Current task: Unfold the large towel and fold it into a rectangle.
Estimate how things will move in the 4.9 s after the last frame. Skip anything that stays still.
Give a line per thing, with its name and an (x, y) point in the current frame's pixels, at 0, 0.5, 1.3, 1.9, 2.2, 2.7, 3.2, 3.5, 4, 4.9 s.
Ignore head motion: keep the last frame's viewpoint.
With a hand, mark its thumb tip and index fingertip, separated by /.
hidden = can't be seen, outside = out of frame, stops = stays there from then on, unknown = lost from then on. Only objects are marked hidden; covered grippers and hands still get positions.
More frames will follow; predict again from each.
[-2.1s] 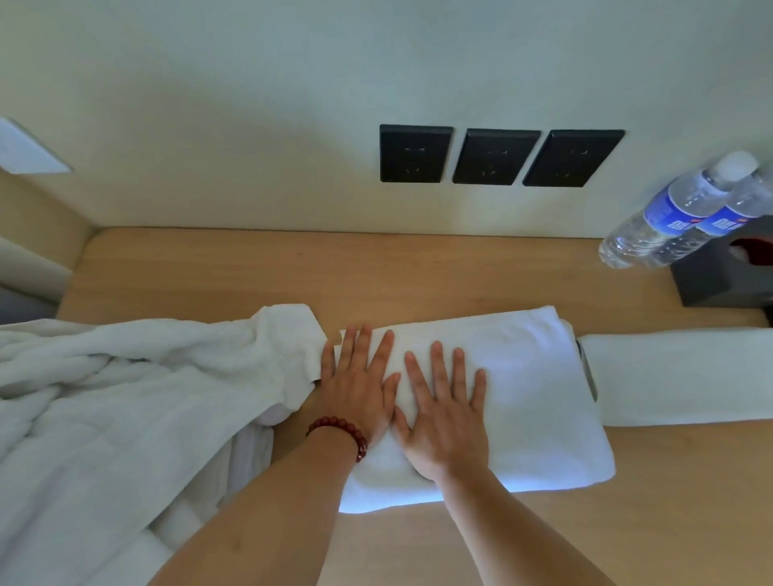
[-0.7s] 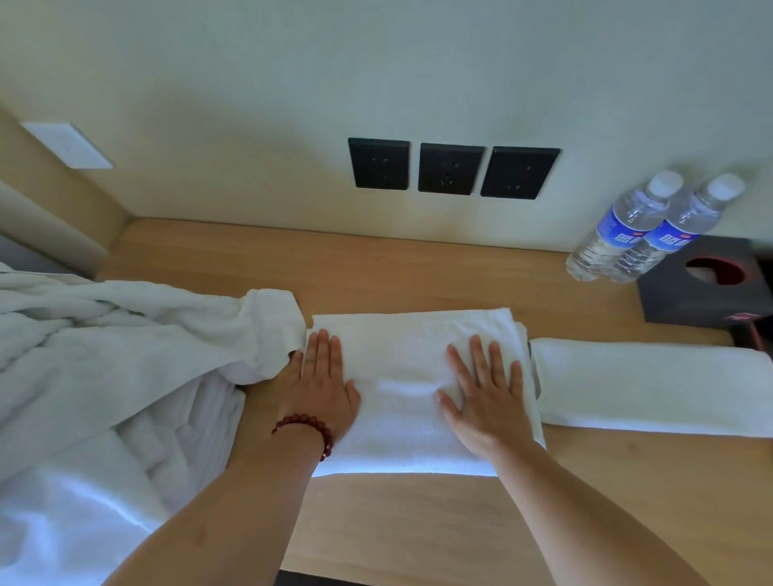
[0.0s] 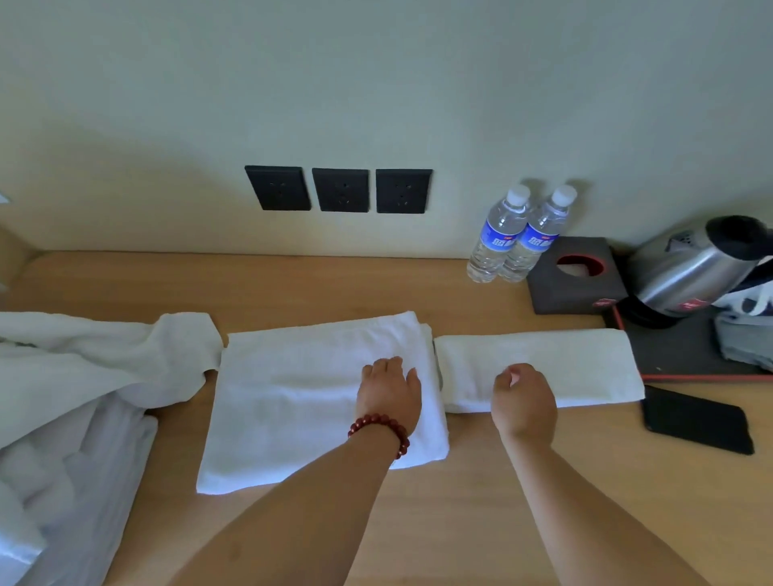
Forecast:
large white folded towel: (324, 401) (324, 401) (324, 401) (324, 401) (324, 401) (324, 401) (324, 401) (331, 411) (421, 398) (497, 398)
narrow white folded hand towel: (537, 367) (533, 368) (535, 368) (534, 366) (528, 349) (375, 326) (329, 346) (329, 348) (419, 336) (513, 336)
left hand: (410, 368)/(400, 362) (467, 380)/(448, 384) (496, 378)/(457, 382) (497, 366)/(465, 362) (484, 340)/(460, 341) (308, 320)/(282, 327) (245, 347)/(220, 358) (247, 345)/(217, 371) (347, 331)/(321, 356) (422, 331)/(408, 341)
right hand: (513, 376)/(505, 375) (617, 370)/(639, 370) (610, 377)/(635, 369) (583, 372)/(637, 363) (583, 362)/(603, 367) (449, 328)/(467, 326) (401, 343)/(446, 351) (400, 343)/(424, 356) (486, 337)/(506, 351) (484, 360)/(491, 327)

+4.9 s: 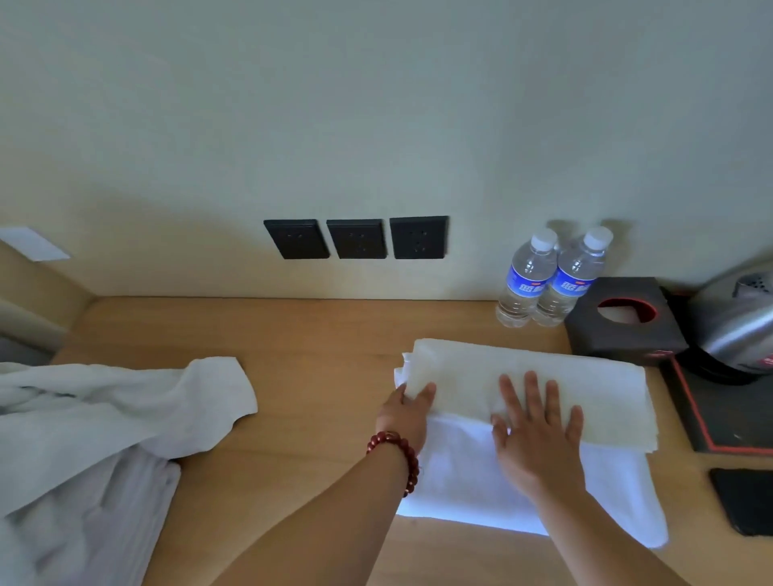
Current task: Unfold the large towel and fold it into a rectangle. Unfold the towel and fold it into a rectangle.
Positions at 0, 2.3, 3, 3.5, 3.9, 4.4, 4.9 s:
white waffle-textured towel: (127, 408) (146, 312) (321, 322) (361, 336) (322, 342) (311, 355) (325, 351)
left hand: (431, 382)/(418, 391) outside outside outside outside outside outside
right hand: (502, 416)/(510, 377) outside outside outside outside unknown

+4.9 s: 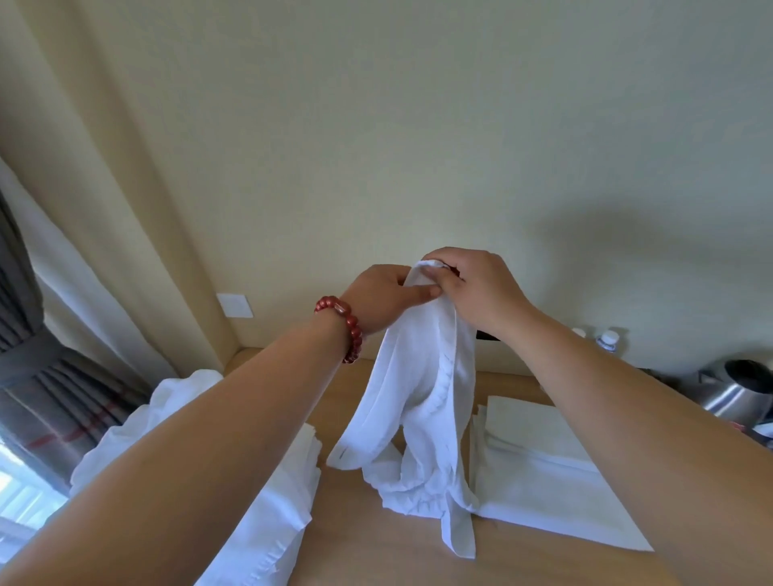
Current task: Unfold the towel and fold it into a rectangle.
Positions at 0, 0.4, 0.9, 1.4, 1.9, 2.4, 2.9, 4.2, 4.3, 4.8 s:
white waffle-textured towel: (420, 405) (420, 393) (432, 379) (446, 345) (437, 357) (427, 374) (424, 379) (440, 296) (437, 298) (426, 306)
left hand: (441, 287)/(431, 299) (418, 266)/(401, 289) (425, 303)/(418, 316) (367, 359)/(354, 370) (358, 311)/(356, 297) (442, 258)/(426, 280) (411, 231)/(400, 263) outside/(473, 44) outside/(503, 40) unknown
right hand: (432, 261)/(423, 277) (438, 263)/(439, 280) (466, 230)/(473, 252) (523, 160)/(542, 186) (462, 202)/(485, 221) (435, 243)/(449, 268) (462, 292)/(453, 290) unknown

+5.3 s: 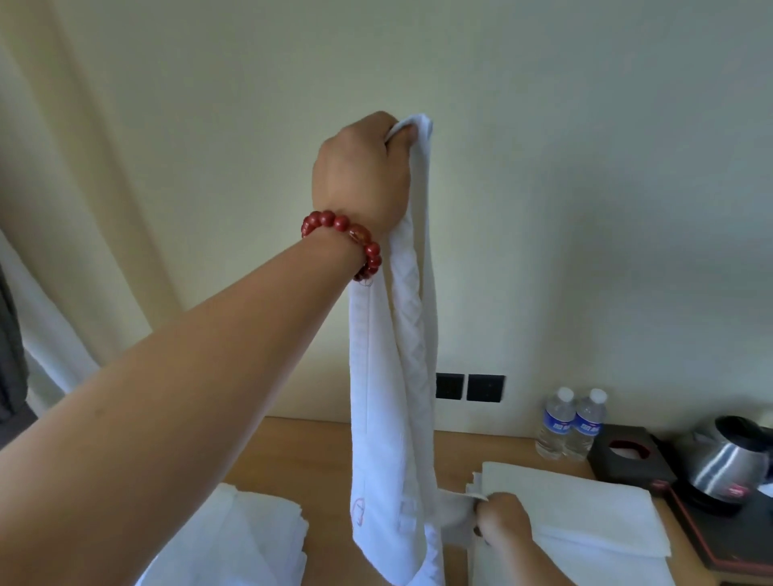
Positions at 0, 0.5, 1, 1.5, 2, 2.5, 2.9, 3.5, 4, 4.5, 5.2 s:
white waffle-textured towel: (396, 387) (397, 421) (401, 446) (404, 468) (411, 457) (423, 475) (426, 491) (426, 503) (427, 502) (428, 512) (429, 529)
left hand: (399, 125)/(389, 163) (377, 248)/(367, 276) unknown
right hand: (484, 509)/(477, 520) (461, 343)/(466, 361) unknown

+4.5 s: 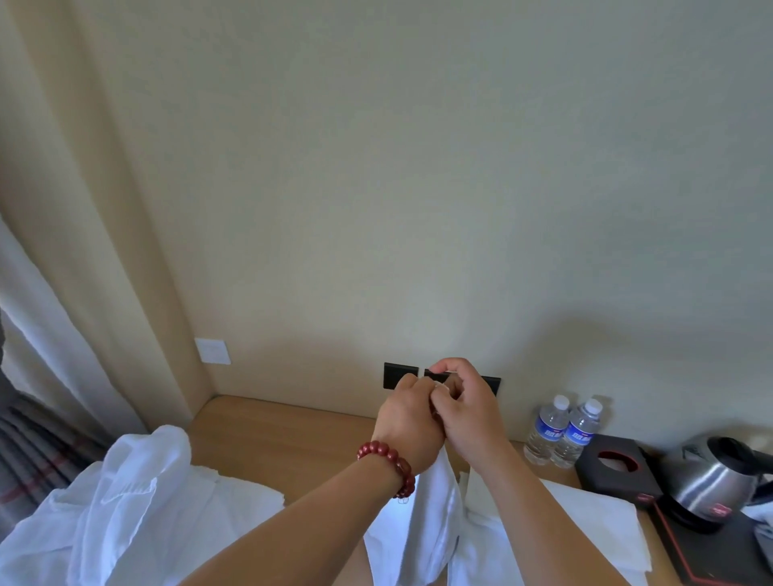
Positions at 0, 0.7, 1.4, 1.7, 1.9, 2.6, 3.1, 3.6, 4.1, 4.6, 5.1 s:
white waffle-textured towel: (420, 520) (421, 539) (449, 486) (474, 478) (467, 486) (446, 487) (486, 480) (471, 388) (491, 417) (471, 416) (467, 417)
left hand: (431, 403)/(439, 407) (420, 401)/(424, 404) (433, 395)/(425, 376) (431, 396)/(448, 412) (443, 393)/(451, 380) (440, 367)/(442, 358) (492, 407)/(465, 416) (495, 460)/(502, 442) (536, 542)/(550, 510) (521, 505)/(532, 466) (482, 497)/(478, 449)
right hand: (437, 390)/(430, 373) (421, 380)/(424, 413) (495, 331)/(484, 352) (483, 316)/(478, 342) (470, 330)/(471, 357) (458, 318)/(451, 338) (500, 288)/(482, 310) (530, 279)/(506, 300) (556, 272)/(540, 299) (550, 271)/(560, 303) (539, 294)/(548, 321)

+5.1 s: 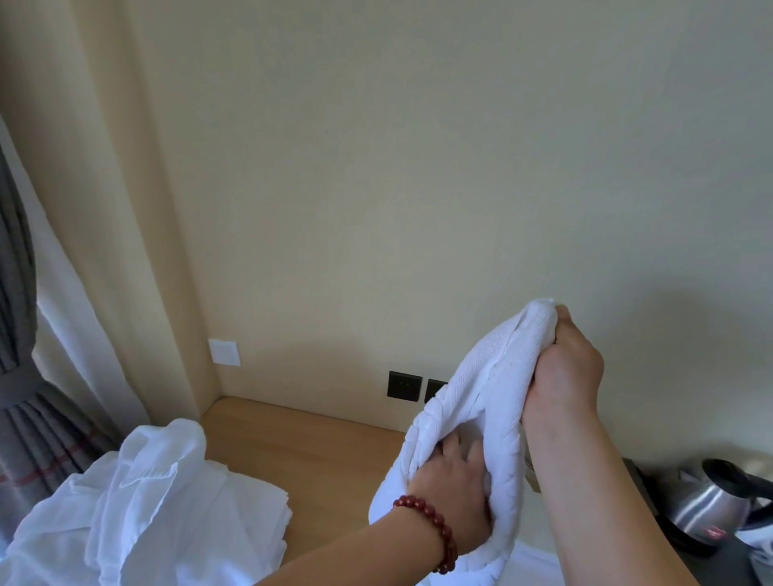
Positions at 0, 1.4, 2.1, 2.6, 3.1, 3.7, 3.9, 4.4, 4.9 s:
white waffle-textured towel: (471, 417) (439, 418) (430, 378) (462, 418) (409, 361) (421, 421) (398, 413) (415, 386) (399, 425)
left hand: (482, 496)/(480, 452) (345, 302)/(336, 307) (338, 236)/(337, 202) (340, 267)/(346, 261) (340, 236)/(344, 235) (345, 283)/(356, 288) (326, 272)/(334, 270) (340, 385)/(352, 390) (319, 296)/(327, 293)
right hand: (540, 305)/(547, 329) (548, 316)/(581, 350) (577, 280)/(574, 302) (544, 293)/(543, 302) (518, 288)/(550, 301) (519, 314)/(538, 329) (509, 311)/(520, 321) (488, 427)/(498, 432) (514, 340)/(519, 352)

